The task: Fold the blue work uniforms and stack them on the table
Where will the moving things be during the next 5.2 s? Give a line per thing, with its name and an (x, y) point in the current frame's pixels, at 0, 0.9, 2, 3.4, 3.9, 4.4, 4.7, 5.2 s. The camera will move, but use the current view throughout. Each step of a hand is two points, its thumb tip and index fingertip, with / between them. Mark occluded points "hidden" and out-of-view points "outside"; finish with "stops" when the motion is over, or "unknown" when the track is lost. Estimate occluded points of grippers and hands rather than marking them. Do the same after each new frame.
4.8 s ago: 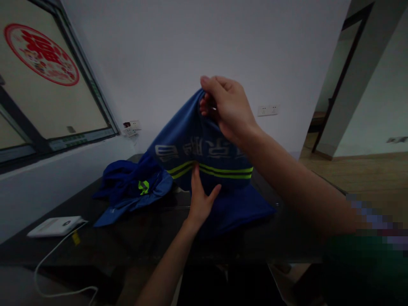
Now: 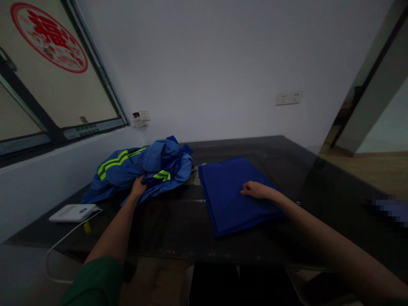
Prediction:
navy work uniform with white logo: (236, 194) (249, 130) (236, 190) hidden (303, 221) (123, 188) (135, 181) (144, 171)
right hand: (241, 193)/(247, 196) (262, 44)/(275, 56) (291, 100)/(306, 102) unknown

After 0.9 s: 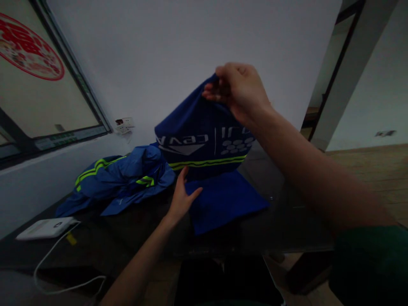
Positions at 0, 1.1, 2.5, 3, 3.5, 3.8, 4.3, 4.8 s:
navy work uniform with white logo: (207, 139) (201, 187) hidden (211, 200) (102, 196) (116, 188) (127, 178) (127, 177)
left hand: (202, 187)/(186, 166) (158, 174)/(164, 175) unknown
right hand: (212, 72)/(220, 83) (247, 112)/(257, 113) unknown

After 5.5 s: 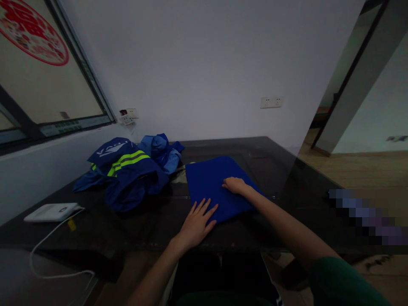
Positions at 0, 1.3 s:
royal blue work uniform with reflective stripes: (218, 187) (217, 158)
left hand: (215, 222)/(219, 206) (217, 175)/(191, 155)
right hand: (223, 186)/(225, 186) outside

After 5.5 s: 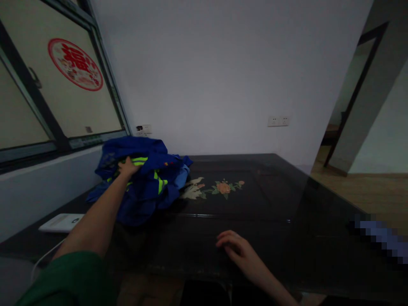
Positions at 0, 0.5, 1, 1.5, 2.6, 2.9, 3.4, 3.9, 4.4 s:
left hand: (147, 161)/(139, 157) (158, 182)/(154, 173) (157, 177)/(150, 169) (222, 200)/(219, 208) (224, 203)/(224, 209) (225, 203)/(224, 209) (225, 203)/(224, 210) (225, 203)/(223, 210) (163, 177)/(157, 165)
right hand: (226, 244)/(218, 245) (231, 258)/(223, 262) (245, 230)/(238, 229) (226, 205)/(227, 212) (225, 209)/(222, 211) (225, 209)/(223, 212) (225, 209)/(223, 211) (224, 209)/(222, 211) (224, 213)/(222, 215)

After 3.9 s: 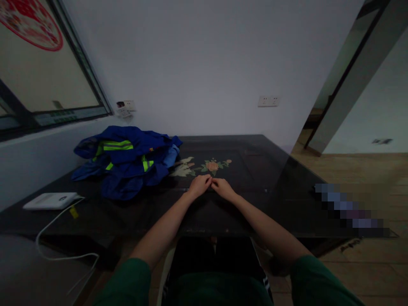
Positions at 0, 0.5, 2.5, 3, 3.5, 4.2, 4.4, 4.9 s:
royal blue work uniform with reflective stripes: (131, 153) (134, 150) hidden hidden (224, 231) (221, 233) (223, 234) (227, 234)
left hand: (211, 178)/(210, 184) (151, 155)/(143, 143) unknown

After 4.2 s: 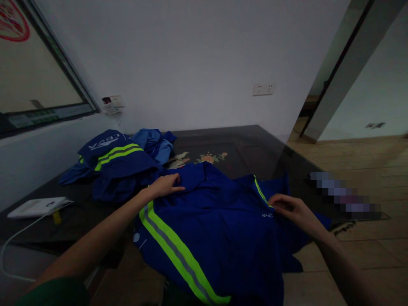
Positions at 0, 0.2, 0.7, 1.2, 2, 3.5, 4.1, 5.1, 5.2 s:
royal blue work uniform with reflective stripes: (217, 229) (218, 231) (222, 230) (220, 221) (228, 214) (219, 213) (220, 214) (216, 199) (215, 197)
left hand: (185, 188)/(180, 183) (193, 175)/(191, 166) (200, 165)/(200, 165) (190, 141)/(190, 141) (184, 186)/(178, 193) (170, 194)/(172, 190) (174, 192)/(175, 195) unknown
right hand: (269, 206)/(268, 206) (267, 207)/(266, 208) (247, 192)/(243, 183) (274, 165)/(277, 163) (262, 151)/(263, 148) (274, 222)/(263, 220) (230, 167)/(230, 167) unknown

